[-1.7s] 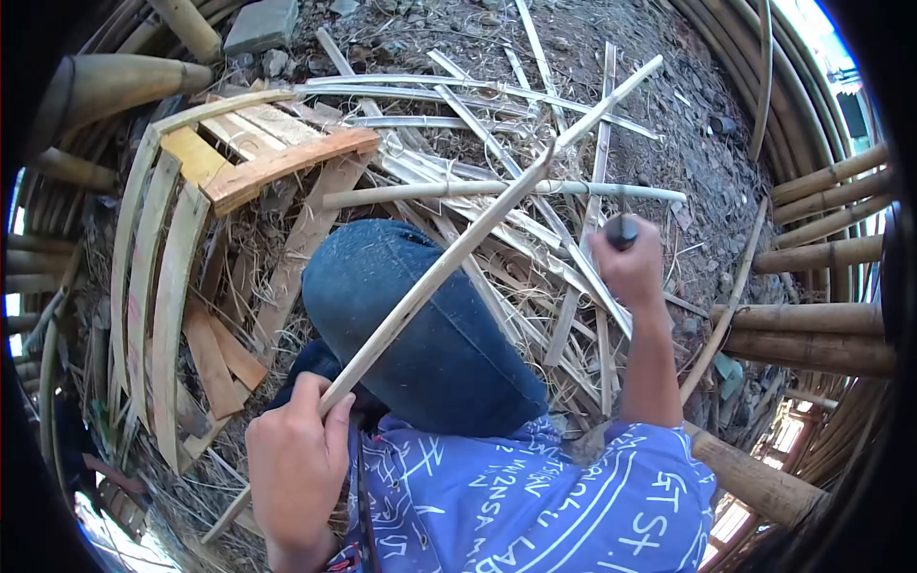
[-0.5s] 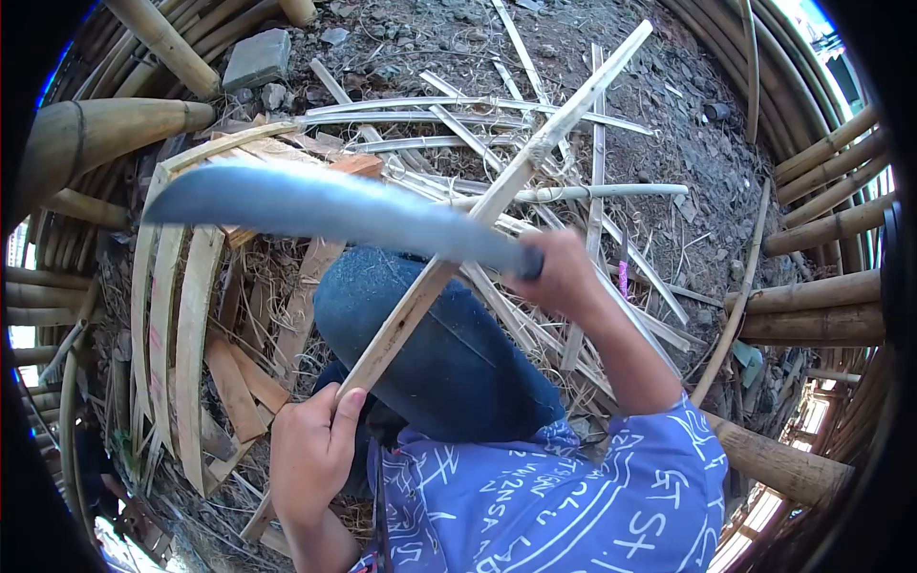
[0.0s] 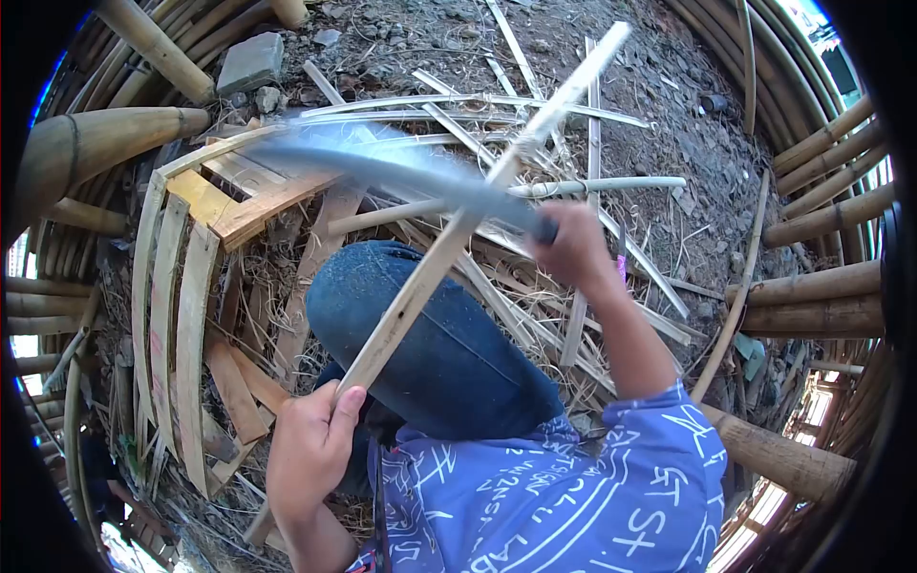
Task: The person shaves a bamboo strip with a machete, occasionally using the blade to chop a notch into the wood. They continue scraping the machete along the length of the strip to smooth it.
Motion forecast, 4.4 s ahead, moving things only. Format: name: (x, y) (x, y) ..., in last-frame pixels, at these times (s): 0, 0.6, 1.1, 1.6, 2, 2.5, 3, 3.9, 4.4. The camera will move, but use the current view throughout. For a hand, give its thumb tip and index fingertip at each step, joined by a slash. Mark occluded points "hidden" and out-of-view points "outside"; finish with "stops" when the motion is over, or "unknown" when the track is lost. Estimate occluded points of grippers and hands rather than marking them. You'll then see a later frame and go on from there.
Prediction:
machete with dark blade: (423, 182) (504, 110) (546, 86) (355, 185) (335, 205) (548, 128) (381, 201) (506, 197) (455, 197)
long pale bamboo strip: (446, 251) (434, 258) (415, 311) (411, 304) (408, 317) (410, 316) (400, 321) (394, 330) (427, 303)
left hand: (359, 385)/(347, 414) (356, 387)/(345, 416) (364, 390)/(349, 410) (390, 354)/(375, 373) (400, 345)/(382, 364) (401, 345)/(382, 369) (396, 341)/(378, 364) (381, 370)/(362, 394) (397, 357)/(377, 377)
right hand: (532, 226)/(545, 228) (537, 222)/(549, 233) (515, 251)/(526, 262) (461, 322)/(481, 320) (464, 300)/(481, 294) (538, 243)/(544, 252) (466, 321)/(486, 315) (536, 207)/(544, 216) (511, 293)/(527, 295)

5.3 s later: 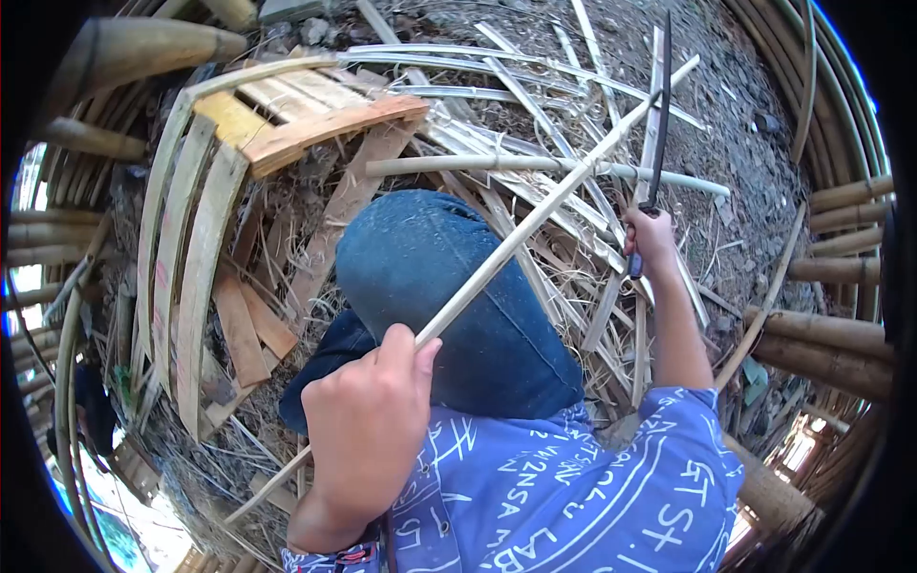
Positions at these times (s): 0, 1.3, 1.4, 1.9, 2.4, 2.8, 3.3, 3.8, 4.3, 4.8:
machete with dark blade: (662, 136) (690, 179) (693, 158) outside (723, 93) (755, 135) (761, 147) (814, 124) (470, 124) (400, 143)
long pale bamboo strip: (476, 284) (484, 262) (464, 253) (308, 241) (467, 237) (477, 222) (362, 336) (410, 326) (461, 266) (473, 274)
left hand: (432, 344)/(401, 368) (403, 357)/(390, 366) (391, 364)/(379, 365) (336, 358)/(337, 351) (432, 306)/(422, 306) (413, 300)/(386, 248) (262, 488)/(231, 464) (298, 450)/(299, 451) (386, 386)/(353, 396) (428, 365)/(398, 386)
right hand: (627, 208)/(628, 220) (620, 205)/(635, 196) (606, 202)/(620, 182) (633, 129)/(625, 120) (611, 178)/(611, 183) (563, 120)/(591, 154) (565, 99)/(585, 133) (700, 119)/(659, 117) (533, 305)/(557, 305) (524, 289)/(538, 281)

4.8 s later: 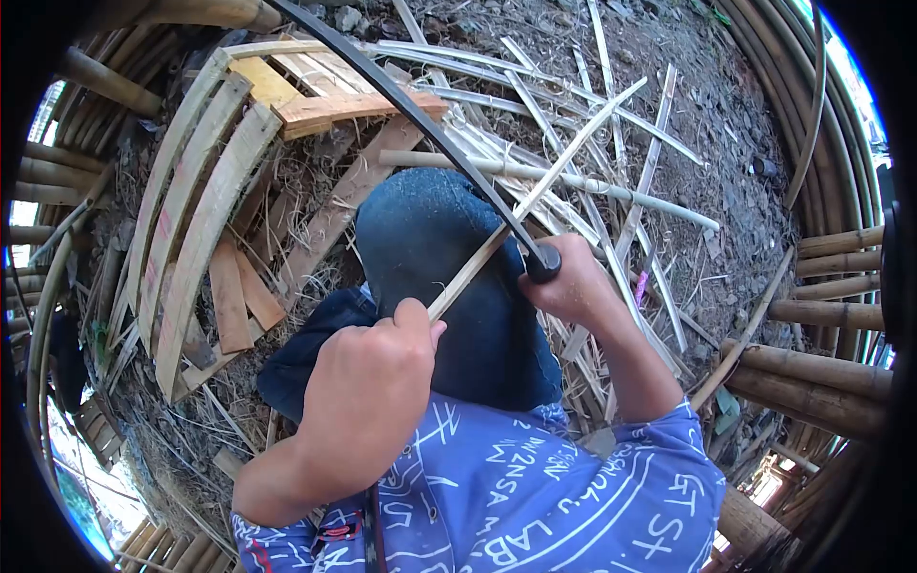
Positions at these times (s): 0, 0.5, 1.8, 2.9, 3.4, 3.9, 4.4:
machete with dark blade: (430, 129) (455, 125) (510, 136) (413, 147) (567, 180) (549, 185) (401, 147)
long pale bamboo strip: (490, 246) (484, 242) (486, 242) (473, 239) (478, 236) (497, 215) (478, 232)
left hand: (437, 327)/(406, 344) (430, 328)/(401, 342) (417, 321)/(400, 336) (438, 292)/(424, 306) (421, 309)/(408, 324) (446, 281)/(413, 306) (446, 286)/(412, 309)
right hand: (525, 277)/(537, 273) (540, 239)/(554, 242) (547, 228)/(565, 234) (514, 269)/(533, 264) (573, 202)/(580, 208) (538, 248)/(548, 238) (516, 237)/(529, 235)

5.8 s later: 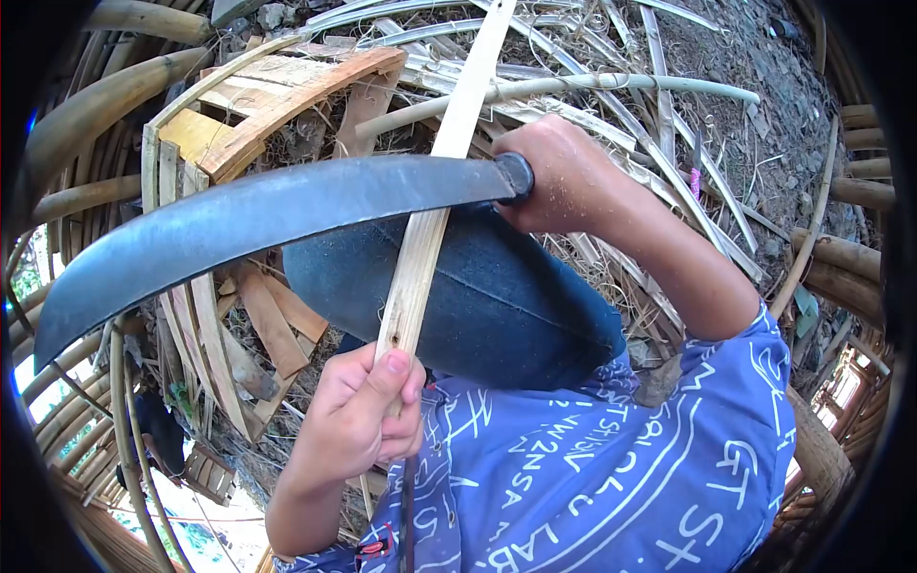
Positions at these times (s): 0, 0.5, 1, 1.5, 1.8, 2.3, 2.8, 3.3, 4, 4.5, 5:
machete with dark blade: (330, 193) (444, 22) (294, 120) (307, 210) (307, 217) (472, 22) (429, 37) (577, 29) (372, 64) (436, 16) (379, 46)
long pale bamboo strip: (427, 225) (448, 175) (448, 196) (448, 170) (442, 169) (442, 197) (458, 191) (465, 173) (460, 178) (466, 165) (472, 174)
left hand: (395, 342)/(408, 394) (356, 358)/(387, 405) (385, 396)/(361, 383) (368, 396)/(369, 361) (373, 402)/(374, 368) (366, 432)/(363, 379) (345, 442)/(338, 397) (346, 458)/(335, 425) (355, 459)/(351, 421) (368, 459)/(352, 439) (365, 453)/(352, 433)
right hand: (510, 192)/(513, 177) (515, 144)/(530, 144) (496, 197)/(504, 184) (510, 228)/(522, 216) (503, 214)/(512, 201) (554, 128)/(557, 128) (554, 129)/(568, 128) (573, 76)/(582, 88) (550, 136)/(561, 139) (550, 138)/(565, 144) (547, 143)/(561, 143)

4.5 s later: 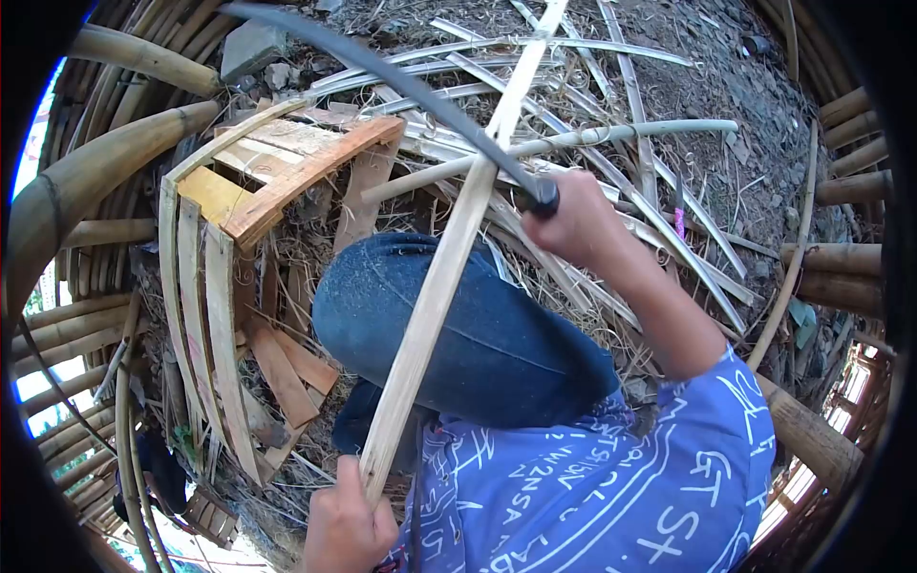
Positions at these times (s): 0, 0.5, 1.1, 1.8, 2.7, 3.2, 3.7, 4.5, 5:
machete with dark blade: (430, 100) (382, 128) (379, 138) (400, 174) (422, 152) (397, 162) (408, 127) (437, 122) (478, 106)
long pale bamboo strip: (460, 236) (466, 242) (455, 238) (453, 246) (461, 247) (467, 248) (454, 245) (444, 258) (447, 262)
left hand: (382, 490)/(368, 472) (379, 487)/(367, 469) (371, 510)/(360, 477) (365, 504)/(349, 466) (370, 496)/(360, 478) (350, 504)/(336, 475) (347, 513)/(326, 473) (353, 526)/(327, 485) (345, 531)/(328, 495)
right hand: (532, 206)/(545, 210) (530, 210)/(542, 208) (530, 194)/(540, 194) (560, 238)/(565, 226) (571, 222)/(581, 216) (551, 220)/(563, 215) (540, 238)/(549, 230) (561, 191)/(570, 195) (574, 196)/(581, 193)

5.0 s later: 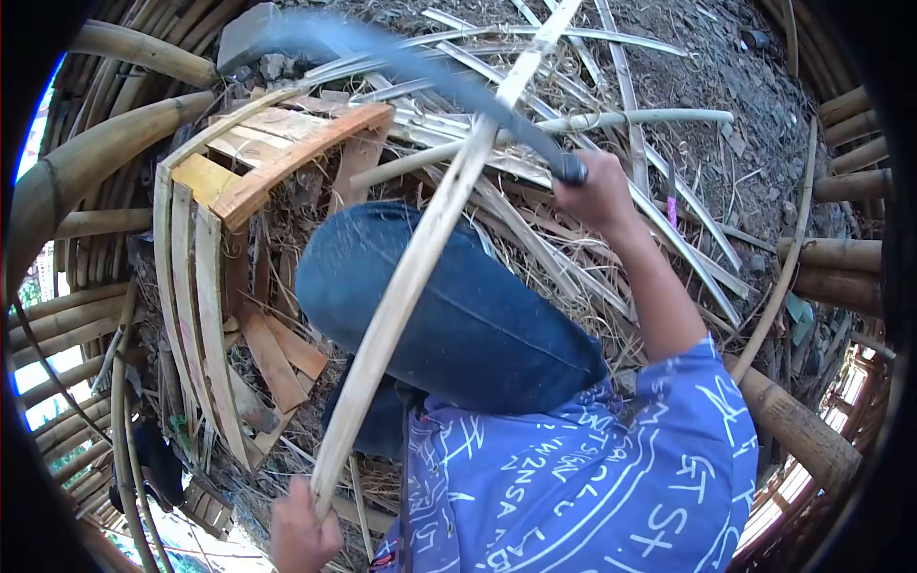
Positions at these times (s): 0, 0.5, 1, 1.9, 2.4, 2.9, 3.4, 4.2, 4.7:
machete with dark blade: (461, 89) (486, 77) (505, 74) (522, 76) (590, 69) (560, 57) (479, 85) (640, 77) (595, 42)
long pale bamboo strip: (428, 244) (428, 245) (424, 241) (418, 238) (432, 231) (451, 229) (467, 238) (478, 234) (471, 230)
left hand: (323, 513)/(307, 476) (322, 515)/(300, 474) (320, 515)/(303, 481) (312, 515)/(287, 478) (305, 512)/(288, 476) (312, 501)/(297, 512) (297, 504)/(291, 489) stops
right hand: (558, 178)/(565, 175) (553, 163)/(567, 169) (559, 156)/(568, 160) (568, 148)/(579, 156) (579, 153)/(589, 166) (569, 182)/(581, 189) (585, 171)/(596, 172) (575, 144)/(575, 126) (540, 139)/(549, 144)

